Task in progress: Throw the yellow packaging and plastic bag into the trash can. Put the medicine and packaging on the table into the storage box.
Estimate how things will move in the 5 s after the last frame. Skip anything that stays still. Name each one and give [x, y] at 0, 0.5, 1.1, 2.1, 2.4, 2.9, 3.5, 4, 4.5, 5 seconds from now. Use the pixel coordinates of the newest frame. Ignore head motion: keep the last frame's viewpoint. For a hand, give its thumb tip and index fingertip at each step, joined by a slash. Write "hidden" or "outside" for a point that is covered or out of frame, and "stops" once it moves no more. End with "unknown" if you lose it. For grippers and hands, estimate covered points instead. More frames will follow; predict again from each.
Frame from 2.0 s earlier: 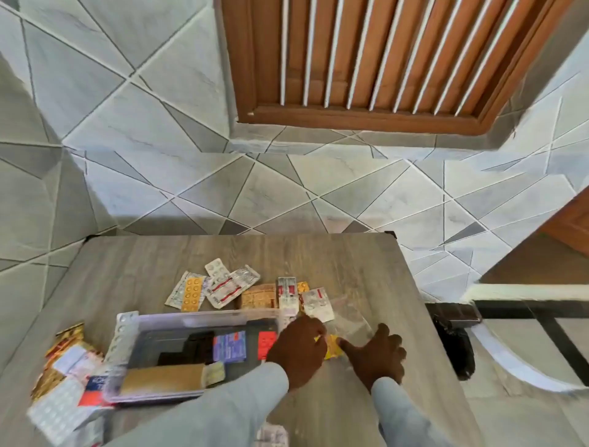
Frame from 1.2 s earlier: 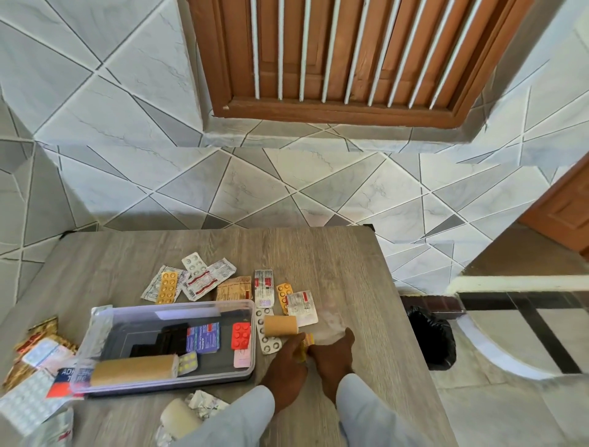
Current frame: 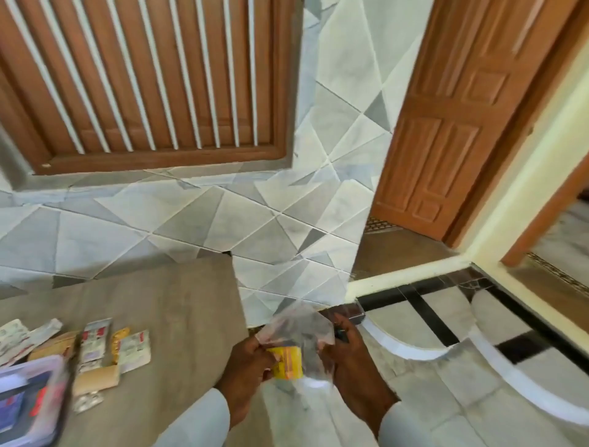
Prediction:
small yellow packet: [284, 362] [329, 316] [313, 321] hidden hidden hidden hidden hidden hidden hidden
clear plastic bag: [302, 341] [360, 307] [334, 312] hidden hidden hidden hidden hidden hidden hidden
left hand: [280, 361]/[287, 340] [327, 316]/[326, 306] [309, 323]/[312, 319] [306, 331]/[306, 330] [302, 287]/[305, 285] [275, 255]/[281, 250] outside outside outside outside
right hand: [313, 345]/[319, 317] [374, 306]/[371, 311] [346, 317]/[341, 315] [322, 333]/[321, 331] [313, 287]/[313, 285] [291, 253]/[289, 243] [57, 393]/[45, 360] outside outside outside

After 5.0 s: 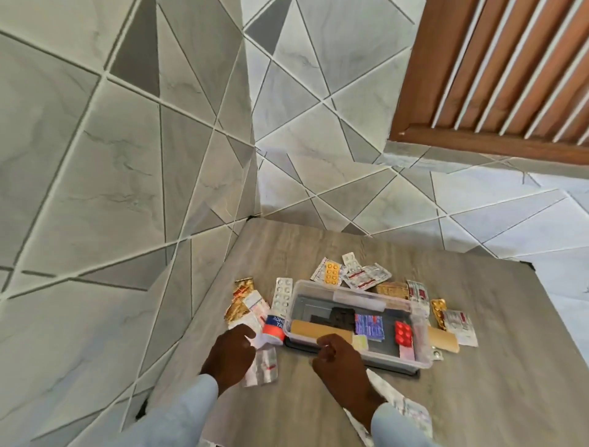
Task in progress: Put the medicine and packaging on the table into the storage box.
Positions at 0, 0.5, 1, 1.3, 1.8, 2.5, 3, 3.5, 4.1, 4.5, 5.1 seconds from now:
wide white blister pack of small pills: [247, 325] [247, 325] [247, 325] [248, 333] [232, 338] [351, 321] [372, 329] stops
silver medicine strip with red stripe: [261, 367] [261, 367] [253, 370] [259, 370] [260, 371] [405, 323] [402, 333] [394, 338] stops
red and blue adhesive tape roll: [273, 329] [273, 329] [273, 329] [273, 329] [273, 329] [273, 329] [273, 329] [273, 329] [273, 329] [274, 328] [319, 299]
cream bandage roll: [365, 389] [365, 389] [365, 389] [365, 389] [365, 389] [365, 389] [365, 389] [365, 389] [365, 389] [357, 374] [346, 306]
left hand: [250, 346]/[256, 337] [244, 333]/[226, 313] [225, 336]/[231, 333] [235, 335]/[236, 332] [224, 334]/[224, 328] [340, 315]/[346, 295] [365, 316]/[374, 305] [368, 311]/[369, 311] [271, 337]/[269, 306] [271, 336]/[274, 302] [316, 308]/[317, 274]
right hand: [313, 360]/[317, 345] [266, 369]/[289, 359] [266, 371]/[265, 366] [281, 368]/[275, 360] [277, 367]/[270, 364] [426, 331]/[424, 331] [415, 328]/[416, 321] [399, 332]/[402, 323] [346, 379]/[363, 360] [346, 378]/[361, 364] [340, 293]/[356, 297]

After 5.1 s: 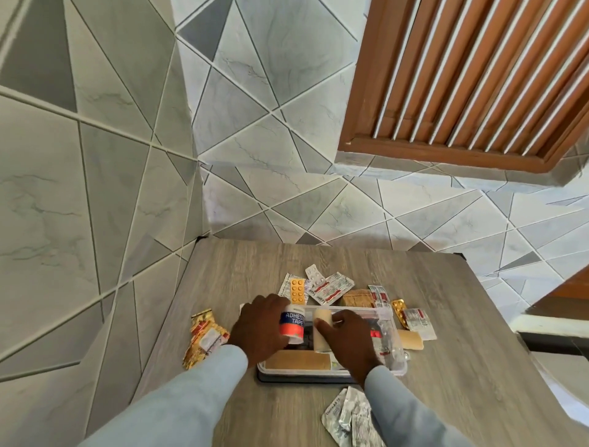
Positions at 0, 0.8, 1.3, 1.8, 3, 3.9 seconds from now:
red and blue adhesive tape roll: [292, 325] [279, 331] [280, 330] [275, 326] stops
cream bandage roll: [322, 329] [295, 332] stops
tan bandage roll: [410, 340] [410, 340] [410, 340] [406, 339] [314, 332] [314, 328]
stack of silver foil strips: [350, 419] [350, 419] [350, 419] [350, 419] [350, 419] [371, 432]
left hand: [292, 337]/[288, 300] [281, 335]/[277, 308] [279, 323]/[279, 308] [348, 308]/[353, 302] [292, 313]/[298, 308] [351, 427]/[335, 419]
right hand: [315, 318]/[330, 317] [293, 321]/[302, 321] [314, 312]/[321, 318] [428, 340]/[421, 329] [314, 329]/[322, 330] [386, 411]/[410, 410]

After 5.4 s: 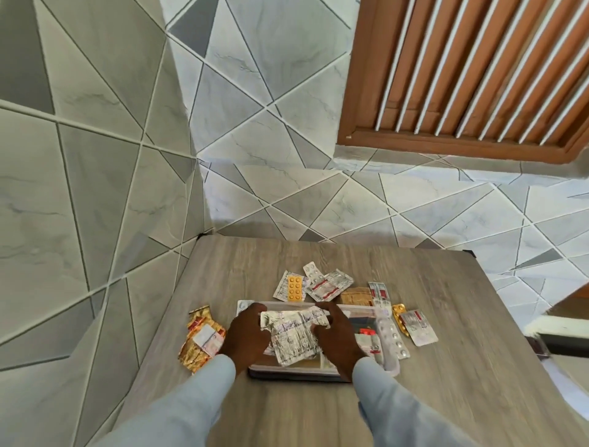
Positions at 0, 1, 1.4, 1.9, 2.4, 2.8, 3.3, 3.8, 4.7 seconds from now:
stack of silver foil strips: [294, 334] [286, 344] stops
bunch of gold and pink medicine strips: [202, 340] [202, 340] [208, 338] [203, 335] [220, 320] [352, 343] [343, 354] [337, 369] [337, 369]
left hand: [264, 332]/[267, 308] [237, 304]/[235, 290] [218, 337]/[181, 325] [205, 345]/[198, 342] [213, 310]/[210, 303] [337, 319]/[344, 313] [336, 339]/[335, 335] [333, 286]/[330, 280] [331, 284]/[328, 277]
right hand: [312, 329]/[311, 308] [297, 299]/[298, 288] [241, 295]/[241, 287] [208, 340]/[213, 317] [226, 306]/[232, 288] [363, 327]/[373, 317] [363, 337]/[359, 325] [375, 286]/[382, 280] [354, 294]/[360, 292]

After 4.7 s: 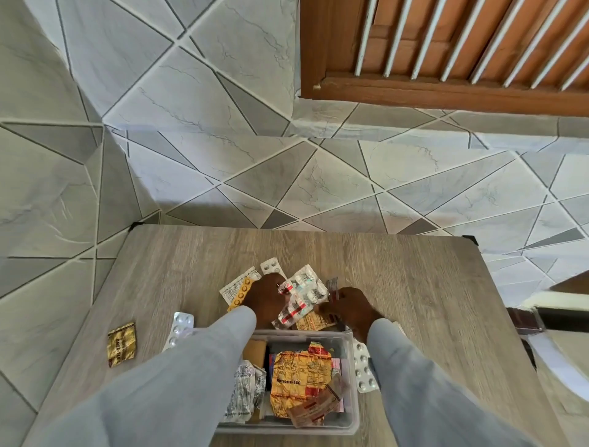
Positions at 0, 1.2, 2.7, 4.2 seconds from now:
silver blister packs with red print: [300, 295] [291, 377] hidden [279, 364]
gold and silver blister pack bunch: [319, 313] [299, 387] [308, 382] [336, 383]
silver printed medicine strip: [237, 287] [237, 287] [237, 287] [279, 314]
white medicine pack with red band: [398, 345] [398, 345] [398, 345] [366, 339]
left hand: [288, 295]/[286, 283] [292, 331]/[290, 344] [292, 395]/[303, 358] [291, 293]/[276, 280]
right hand: [314, 311]/[323, 306] [320, 406]/[310, 388] [317, 406]/[315, 370] [346, 351]/[385, 335]

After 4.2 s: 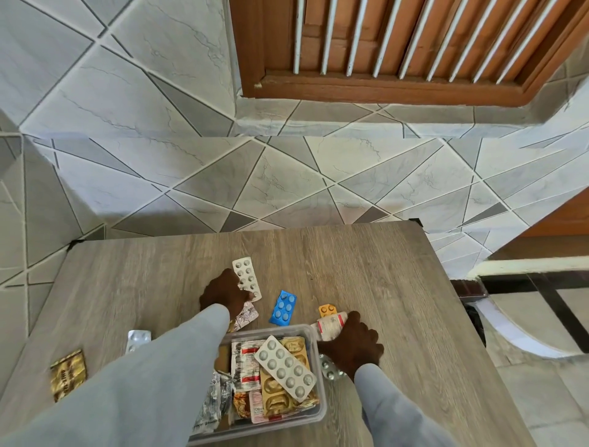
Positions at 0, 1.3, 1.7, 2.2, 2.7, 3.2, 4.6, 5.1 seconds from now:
silver printed medicine strip: [244, 315] [241, 401] [244, 378] stops
white medicine pack with red band: [330, 326] [276, 377] [279, 371] stops
white ten-pill blister pack: [247, 278] [247, 278] [247, 278] [248, 276] [257, 274] [258, 276] [276, 379] [271, 367]
long silver blister pack: [330, 367] [330, 367] [330, 367] [330, 367] [330, 336] [326, 339] [291, 369] [300, 368]
orange blister pack: [328, 312] [328, 312] [328, 312] [339, 308] [326, 308] [316, 308] stops
left hand: [253, 292]/[237, 282] [251, 364]/[247, 354] [242, 295]/[222, 288] [257, 293]/[229, 278] [252, 292]/[240, 282] [257, 293]/[239, 281] [281, 395]/[282, 374] [245, 309]/[242, 300]
right hand: [310, 341]/[347, 319] [280, 367]/[288, 350] [324, 334]/[353, 322] [321, 334]/[344, 323] [321, 336]/[338, 331] [318, 330]/[338, 318] [297, 351]/[299, 341] [314, 309]/[335, 305]

